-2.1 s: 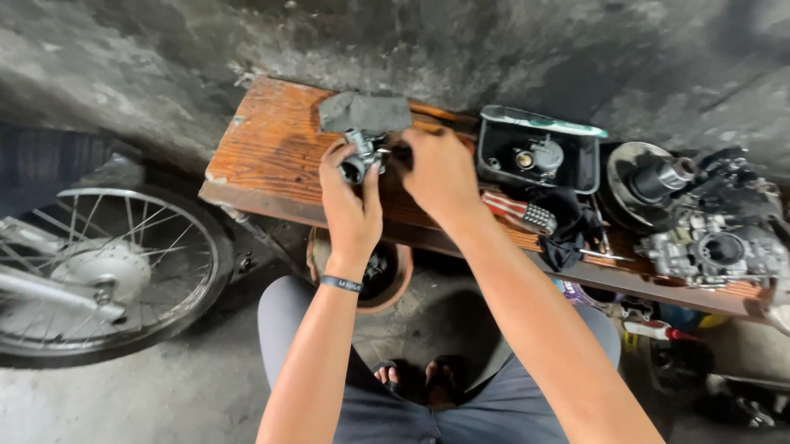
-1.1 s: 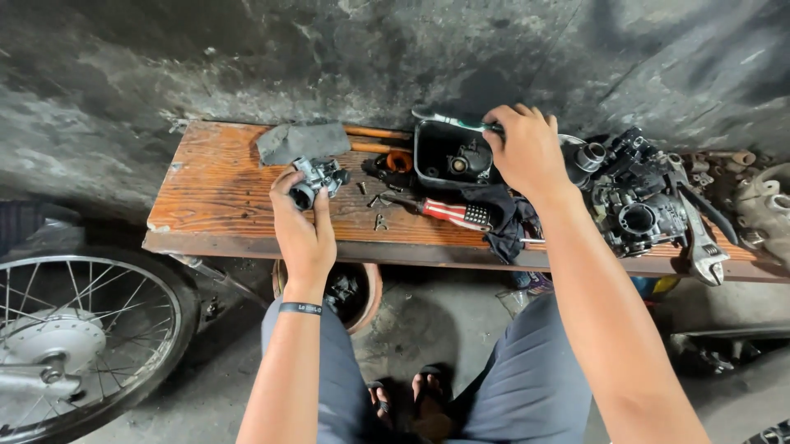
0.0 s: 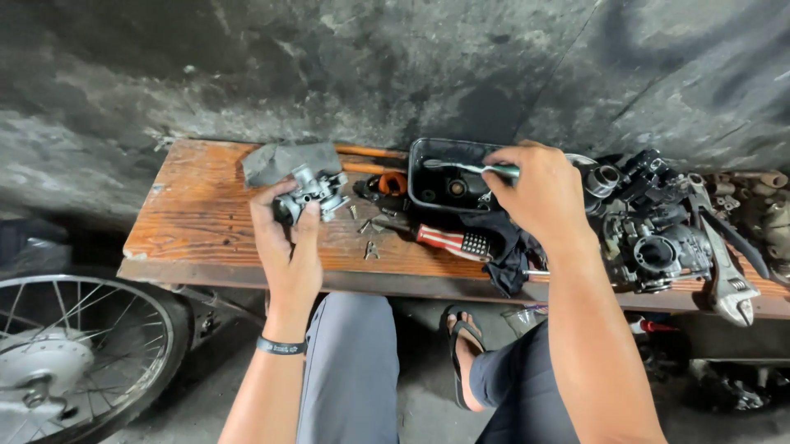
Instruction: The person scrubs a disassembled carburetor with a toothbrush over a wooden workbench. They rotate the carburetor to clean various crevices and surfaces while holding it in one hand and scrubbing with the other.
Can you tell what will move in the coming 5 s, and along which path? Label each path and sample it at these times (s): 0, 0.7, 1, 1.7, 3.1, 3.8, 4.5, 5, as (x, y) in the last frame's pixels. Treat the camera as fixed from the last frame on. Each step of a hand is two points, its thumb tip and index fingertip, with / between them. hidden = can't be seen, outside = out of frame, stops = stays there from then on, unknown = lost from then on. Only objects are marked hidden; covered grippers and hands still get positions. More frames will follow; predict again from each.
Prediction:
silver carburetor body: (311, 196) (404, 138) (412, 154) (422, 166) (412, 155) (421, 158) stops
green and white toothbrush: (483, 170) (489, 131) (471, 151) (479, 146) (468, 161) (486, 141) (511, 141) (480, 184)
left hand: (312, 205)/(293, 187) (411, 149)/(384, 136) (433, 163)/(402, 142) (438, 178)/(404, 148) (428, 166)/(384, 159) (434, 167)/(392, 155) (417, 166)/(387, 150) (426, 170)/(396, 148)
right hand: (491, 174)/(488, 163) (506, 157)/(506, 144) (490, 173)/(485, 164) (491, 159)/(488, 154) (477, 178)/(476, 170) (491, 156)/(494, 151) (517, 157)/(525, 144) (483, 195)/(484, 183)

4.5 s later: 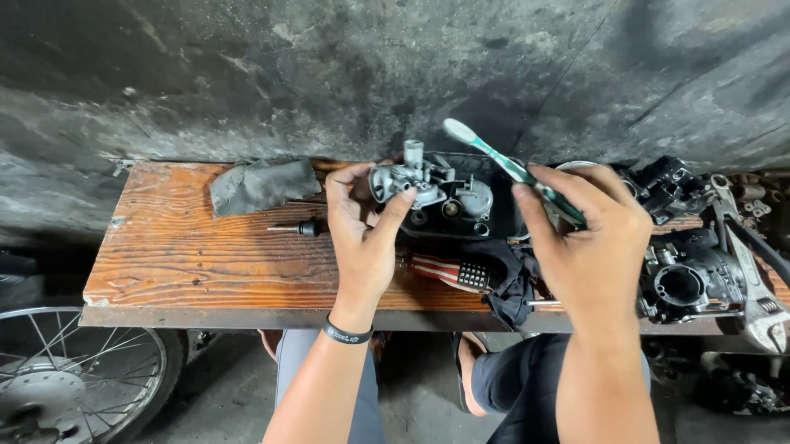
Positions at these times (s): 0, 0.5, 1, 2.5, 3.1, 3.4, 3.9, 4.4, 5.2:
green and white toothbrush: (515, 170) (479, 211) (500, 183) (492, 186) (460, 212) (488, 183) (480, 207) (483, 204) (491, 187)
left hand: (406, 192)/(371, 172) (415, 198)/(379, 174) (417, 201)/(376, 186) (420, 204)/(385, 187) (422, 205)/(383, 189) (409, 200)/(377, 189) (419, 200)/(410, 165) (427, 201)/(405, 150) (423, 202)/(393, 152)
right hand: (523, 183)/(532, 168) (483, 219)/(485, 203) (521, 215)/(516, 189) (505, 210)/(499, 186) (471, 226)/(464, 209) (504, 206)/(499, 183) (495, 226)/(491, 205) (497, 222)/(493, 201) (501, 202)/(504, 183)

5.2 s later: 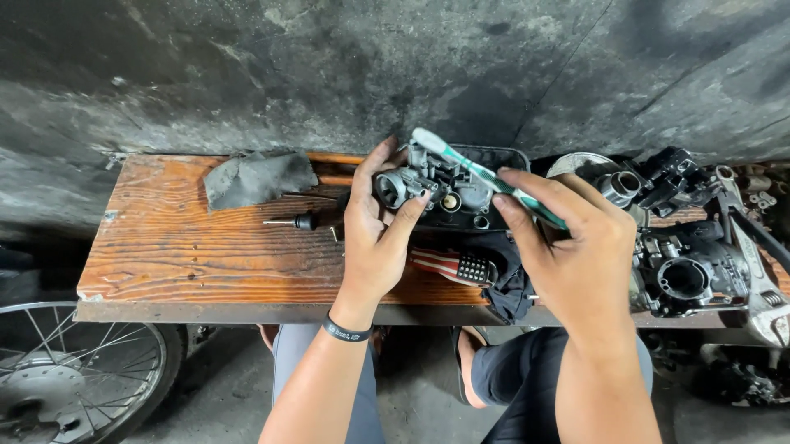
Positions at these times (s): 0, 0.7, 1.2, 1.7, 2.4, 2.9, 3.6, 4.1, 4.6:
silver carburetor body: (412, 181) (408, 181) (397, 183) (400, 186) (404, 184) (406, 176) (398, 165) (393, 160) (403, 166)
green and white toothbrush: (490, 179) (486, 196) (479, 208) (472, 203) (482, 209) (489, 192) (469, 229) (444, 233) (464, 230)
left hand: (420, 194)/(390, 143) (426, 197)/(396, 144) (416, 195)/(396, 147) (422, 191)/(403, 152) (404, 188)/(392, 157) (390, 190)/(387, 173) (382, 185)/(362, 134) (389, 192)/(363, 138) (413, 198)/(371, 142)
right hand: (500, 195)/(504, 175) (498, 213)/(496, 193) (492, 223)/(491, 204) (480, 219)/(479, 198) (493, 219)/(490, 202) (493, 206)/(498, 187) (477, 264)/(482, 246) (454, 268)/(450, 224) (479, 263)/(467, 227)

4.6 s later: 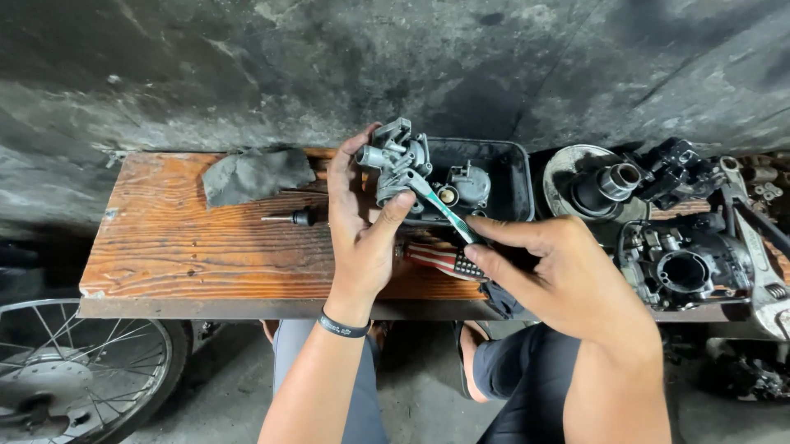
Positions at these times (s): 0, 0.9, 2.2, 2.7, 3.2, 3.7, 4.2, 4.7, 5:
silver carburetor body: (396, 160) (380, 162) (381, 165) (388, 168) (377, 155) (398, 138) (394, 156) (399, 162) (391, 161)
green and white toothbrush: (458, 224) (460, 213) (459, 194) (463, 201) (497, 208) (470, 208) (479, 193) (492, 191) (516, 175)
left hand: (406, 193)/(365, 137) (389, 182)/(350, 156) (363, 179)/(361, 138) (402, 199)/(370, 153) (396, 169)/(365, 157) (392, 141)/(389, 144) (386, 157)/(385, 157) (397, 156)/(395, 139) (381, 149)/(385, 135)
right hand: (474, 257)/(462, 221) (475, 238)/(466, 215) (472, 205)/(468, 194) (470, 211)/(468, 195) (514, 232)/(503, 203) (483, 208)/(497, 257) (480, 204)/(486, 190) (501, 202)/(501, 186) (525, 193)/(526, 173)

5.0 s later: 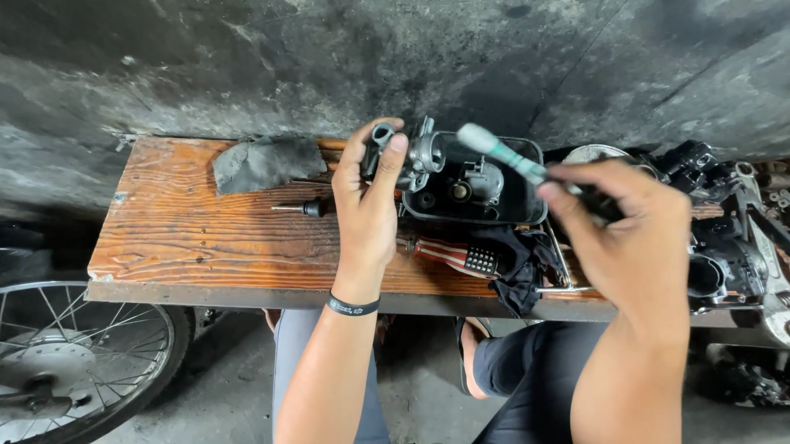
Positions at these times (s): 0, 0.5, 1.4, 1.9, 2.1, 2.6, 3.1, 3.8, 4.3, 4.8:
silver carburetor body: (406, 153) (410, 163) (432, 181) (424, 193) (429, 201) (429, 203) (432, 198) (391, 162) (400, 154) (410, 151)
green and white toothbrush: (533, 171) (513, 187) (522, 175) (541, 196) (531, 199) (523, 204) (511, 210) (557, 187) (471, 200) (524, 160)
left hand: (397, 141)/(401, 127) (396, 142)/(395, 135) (425, 147)/(437, 180) (434, 161)/(418, 162) (435, 170)/(415, 163) (437, 177)/(431, 166) (442, 178)/(438, 176) (386, 146)/(388, 149) (410, 162)/(401, 134) (431, 172)/(404, 158)
right hand: (542, 190)/(543, 170) (523, 203)/(524, 182) (528, 182)/(539, 171) (538, 207)/(551, 187) (535, 201)/(548, 201) (527, 206)/(538, 204) (516, 225)/(518, 207) (560, 204)/(568, 180) (480, 207)/(475, 196) (543, 184)/(540, 167)

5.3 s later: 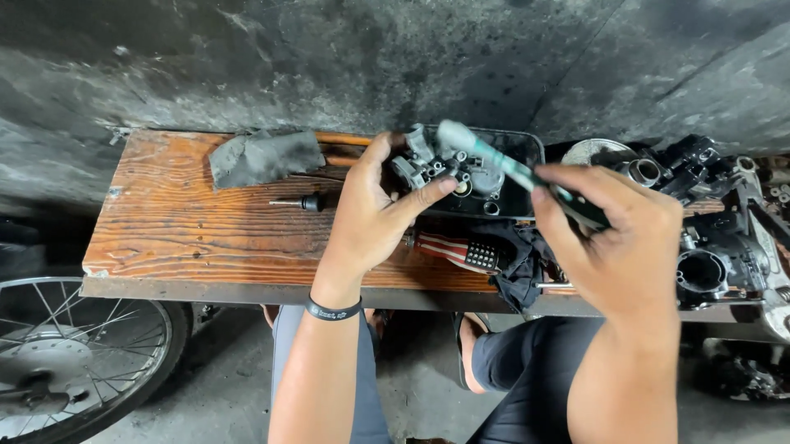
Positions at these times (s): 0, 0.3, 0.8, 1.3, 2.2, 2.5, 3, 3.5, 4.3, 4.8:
silver carburetor body: (426, 160) (430, 159) (443, 168) (417, 139) (430, 141) (402, 130) (402, 137) (395, 130) (403, 133) (408, 137)
green and white toothbrush: (520, 173) (519, 171) (499, 188) (486, 196) (456, 182) (494, 180) (494, 178) (469, 206) (478, 177) (473, 190)
left hand: (453, 180)/(434, 147) (453, 186)/(434, 152) (453, 198)/(434, 154) (438, 175)/(401, 129) (425, 189)/(392, 103) (427, 161)/(377, 97) (431, 162)/(398, 100) (378, 144)/(387, 110) (388, 143)/(405, 119) (388, 144)/(398, 117)
right hand: (538, 188)/(539, 173) (538, 186)/(534, 168) (516, 198)/(514, 184) (501, 216)/(499, 197) (470, 199)/(472, 177) (508, 199)/(508, 177) (516, 204)/(510, 189) (487, 235)/(481, 227) (491, 203)/(502, 198) (486, 211)/(493, 210)

